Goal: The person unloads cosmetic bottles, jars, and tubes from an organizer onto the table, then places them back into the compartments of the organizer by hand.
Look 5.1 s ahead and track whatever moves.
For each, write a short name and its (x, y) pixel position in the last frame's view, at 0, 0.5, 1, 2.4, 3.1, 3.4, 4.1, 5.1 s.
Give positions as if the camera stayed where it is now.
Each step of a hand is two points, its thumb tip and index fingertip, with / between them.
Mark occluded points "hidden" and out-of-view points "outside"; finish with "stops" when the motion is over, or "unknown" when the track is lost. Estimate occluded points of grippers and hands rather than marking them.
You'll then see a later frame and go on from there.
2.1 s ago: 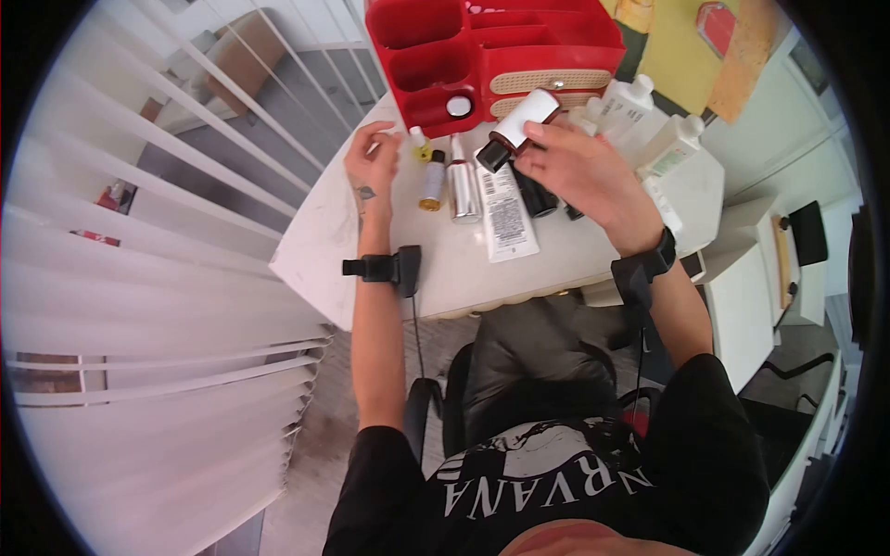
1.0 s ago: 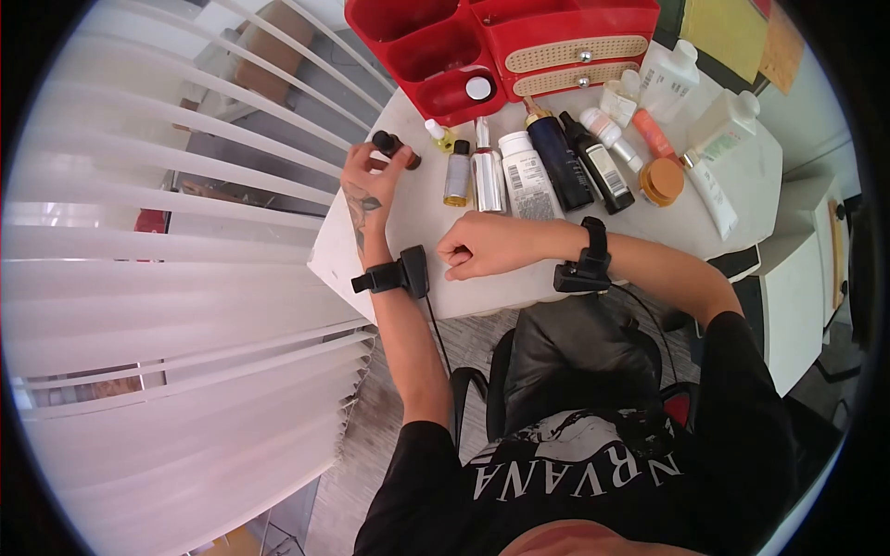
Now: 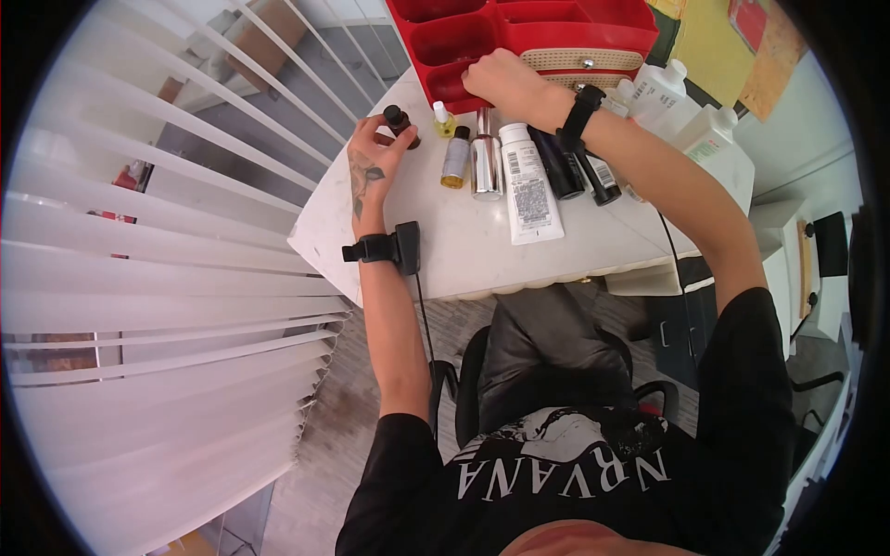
small blue jar with white lid: hidden hidden (455, 99) (434, 158) stops
left hand: (414, 128)/(394, 123) (413, 130)/(395, 121) (415, 128)/(397, 122) (357, 129)/(366, 125) (361, 128)/(373, 126) (362, 127)/(373, 124) (372, 125)/(381, 119) (372, 125)/(381, 120)
right hand: (488, 86)/(486, 88) (478, 89)/(477, 90) (463, 105)/(462, 88) (511, 107)/(522, 117) (523, 126)/(554, 119) (521, 121)/(557, 117) (526, 112)/(561, 113) (508, 154)/(503, 132)

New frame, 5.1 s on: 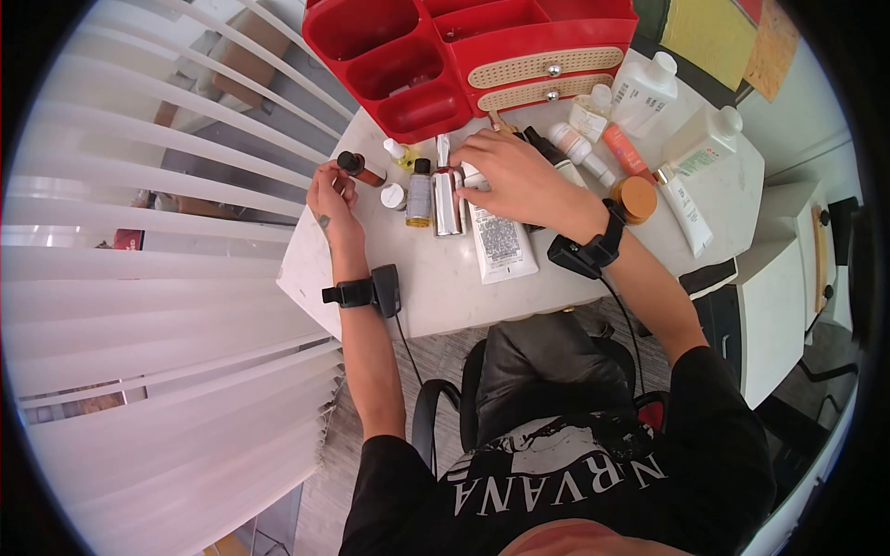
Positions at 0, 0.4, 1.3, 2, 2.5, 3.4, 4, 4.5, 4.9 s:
brown bottle with white label and black cap: (362, 170) (362, 170) outside outside stops
small yellow bottle with grey label and black cap: (419, 193) (419, 193) (419, 193) (419, 193) (419, 193) (419, 193) (419, 193) (404, 180) outside
left hand: (330, 169)/(340, 162) (333, 170)/(339, 161) outside outside (353, 115)/(361, 98) (397, 219)/(400, 177) (424, 204)/(418, 177) (418, 192)/(402, 153) outside

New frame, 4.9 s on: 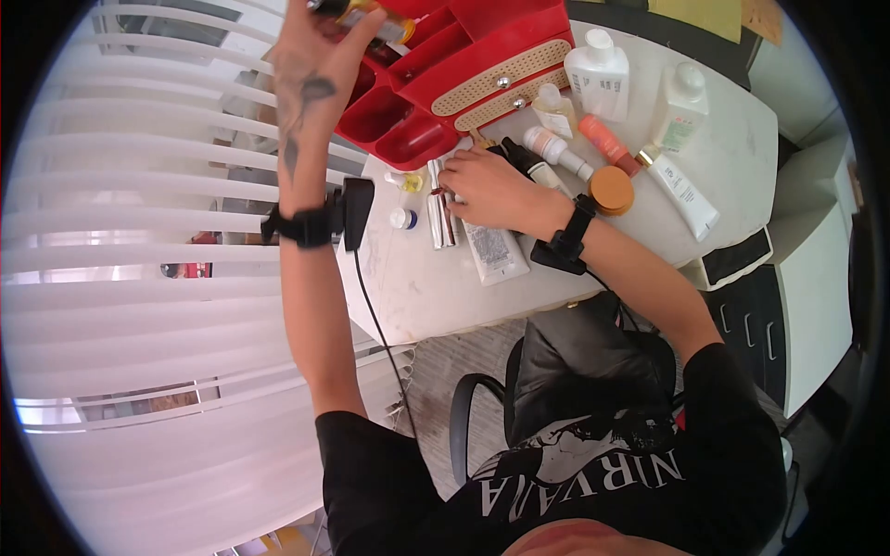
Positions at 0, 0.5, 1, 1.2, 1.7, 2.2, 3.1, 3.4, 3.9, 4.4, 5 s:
small yellow bottle with grey label and black cap: (369, 19) (401, 26) stops
coral pink bottle: (608, 145) (608, 145) (608, 145) (608, 145) (608, 145) (629, 161) (439, 8) (422, 8) stops
left hand: (380, 12)/outside (402, 21)/(381, 5) (478, 148)/(486, 136) (502, 147)/(509, 127) (566, 145)/(570, 129) (609, 145)/(621, 118) (457, 18)/outside (437, 5)/outside (376, 8)/outside (435, 204)/(437, 184) (485, 167)/(473, 157)
right hand: (458, 204)/(452, 187) (458, 204)/(452, 188) (461, 206)/(454, 195) (465, 204)/(455, 199) (456, 209)/(442, 197) (466, 216)/(457, 206) (461, 203)/(454, 190) (460, 206)/(454, 192) (460, 204)/(457, 193) (461, 135)/(454, 138) (475, 140)/(471, 147)

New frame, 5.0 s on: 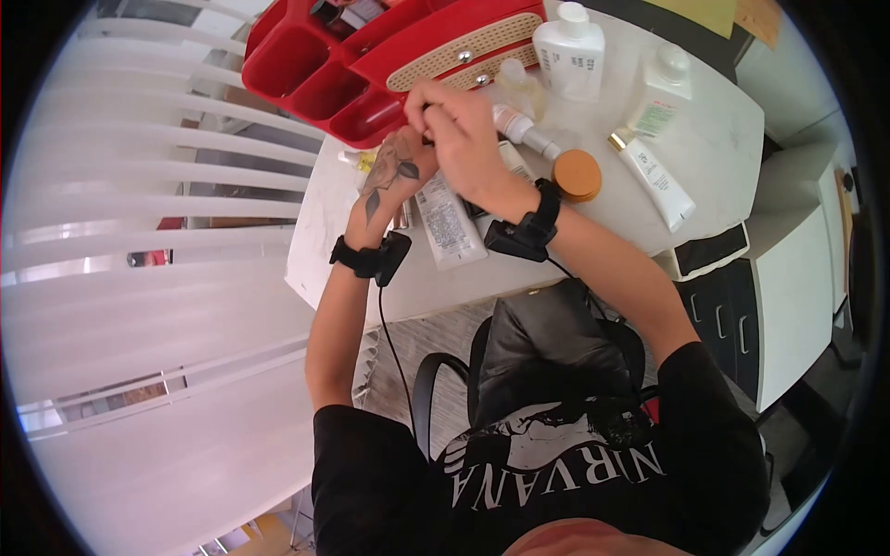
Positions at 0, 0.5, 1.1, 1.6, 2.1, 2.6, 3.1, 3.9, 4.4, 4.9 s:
navy bottle with gold pump: hidden (426, 126) outside outside outside outside stops
white bottle with black text: (572, 51) (572, 51) (572, 51) (572, 51) (572, 51) (572, 51) (584, 59) outside outside outside
left hand: (443, 146)/(431, 136) (420, 138)/(410, 124) unknown
right hand: (427, 117)/(422, 125) (402, 173)/(403, 179) (384, 231)/(381, 229) (386, 216)/(381, 209) (386, 217)/(382, 212) (390, 213)/(385, 208) (388, 216)/(391, 213) (385, 217)/(389, 215) unknown

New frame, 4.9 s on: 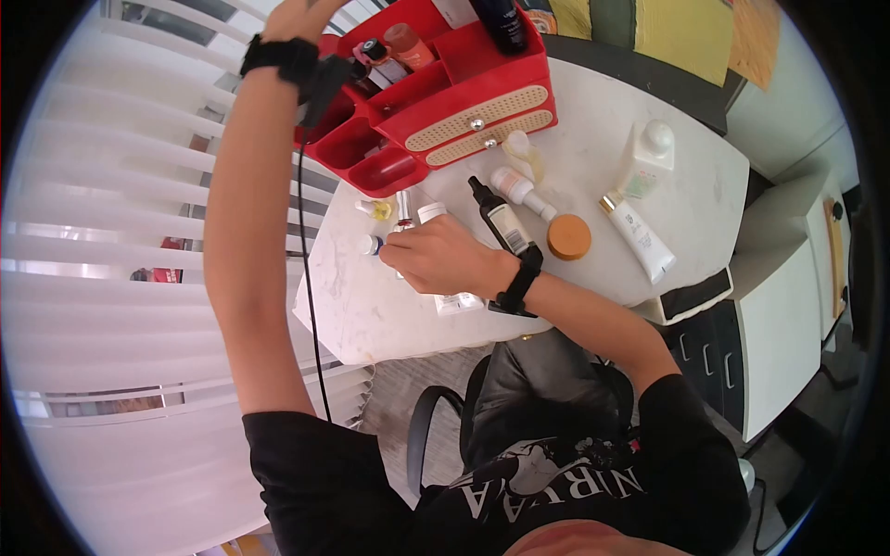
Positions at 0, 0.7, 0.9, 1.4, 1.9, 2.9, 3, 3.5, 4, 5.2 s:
white bottle with black text: (453, 10) outside stops
white bottle with green label: (647, 160) (654, 170) (644, 135) outside (412, 1) outside stops
white tube with gold collar: (640, 238) (640, 238) (640, 238) (640, 238) (640, 238) (653, 244) (650, 242) outside (352, 4) (414, 10)
dark spray bottle with cream label: (502, 218) (502, 218) (502, 218) (502, 218) (502, 218) (502, 218) (502, 218) (502, 218) (502, 218) (513, 235)
left hand: outside (646, 184)/(678, 136) (636, 151)/(656, 75) outside outside (625, 237)/(625, 222) (624, 239)/(624, 224) (366, 12)/outside outside (494, 236)/(519, 224)
right hand: (404, 261)/(406, 260) (409, 265)/(392, 243) (402, 254)/(397, 244) (402, 259)/(410, 258) (404, 262)/(405, 259) (421, 237)/(431, 232) (415, 244)/(422, 246) (410, 255)/(407, 253) (407, 257)/(404, 252) (414, 279)/(416, 278)

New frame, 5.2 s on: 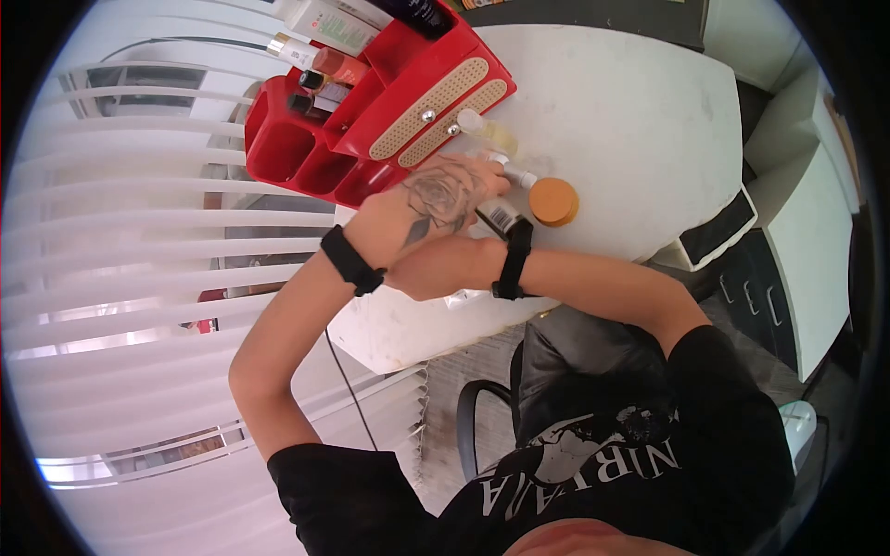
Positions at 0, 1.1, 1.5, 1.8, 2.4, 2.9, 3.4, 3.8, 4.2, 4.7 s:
dark spray bottle with cream label: (496, 214) (366, 33) stops
small white pump bottle with pink print: (515, 171) (515, 171) (515, 171) (515, 171) (480, 159) (439, 146) (398, 35) stops
round jar with orange lid: (553, 202) (553, 202) (553, 202) (553, 202) (553, 202) (553, 202) (553, 202) (553, 202) (548, 188) (245, 113)
left hand: (473, 221)/(496, 202) (351, 45)/(329, 13) (364, 51)/(340, 5) (318, 15)/outside (463, 217)/(470, 203) (428, 151)/(422, 121) (399, 36)/(372, 30) (536, 221)/(550, 176) (527, 207)/(535, 160) (253, 113)/(233, 107)
right hand: (409, 281)/(412, 279) (410, 278)/(418, 274) (413, 282)/(420, 278) (413, 279)/(420, 275) (406, 281)/(405, 281) (418, 284)/(421, 283) (418, 280)/(423, 278) (413, 275)/(402, 272) (408, 272)/(388, 262) (416, 270)/(419, 269)

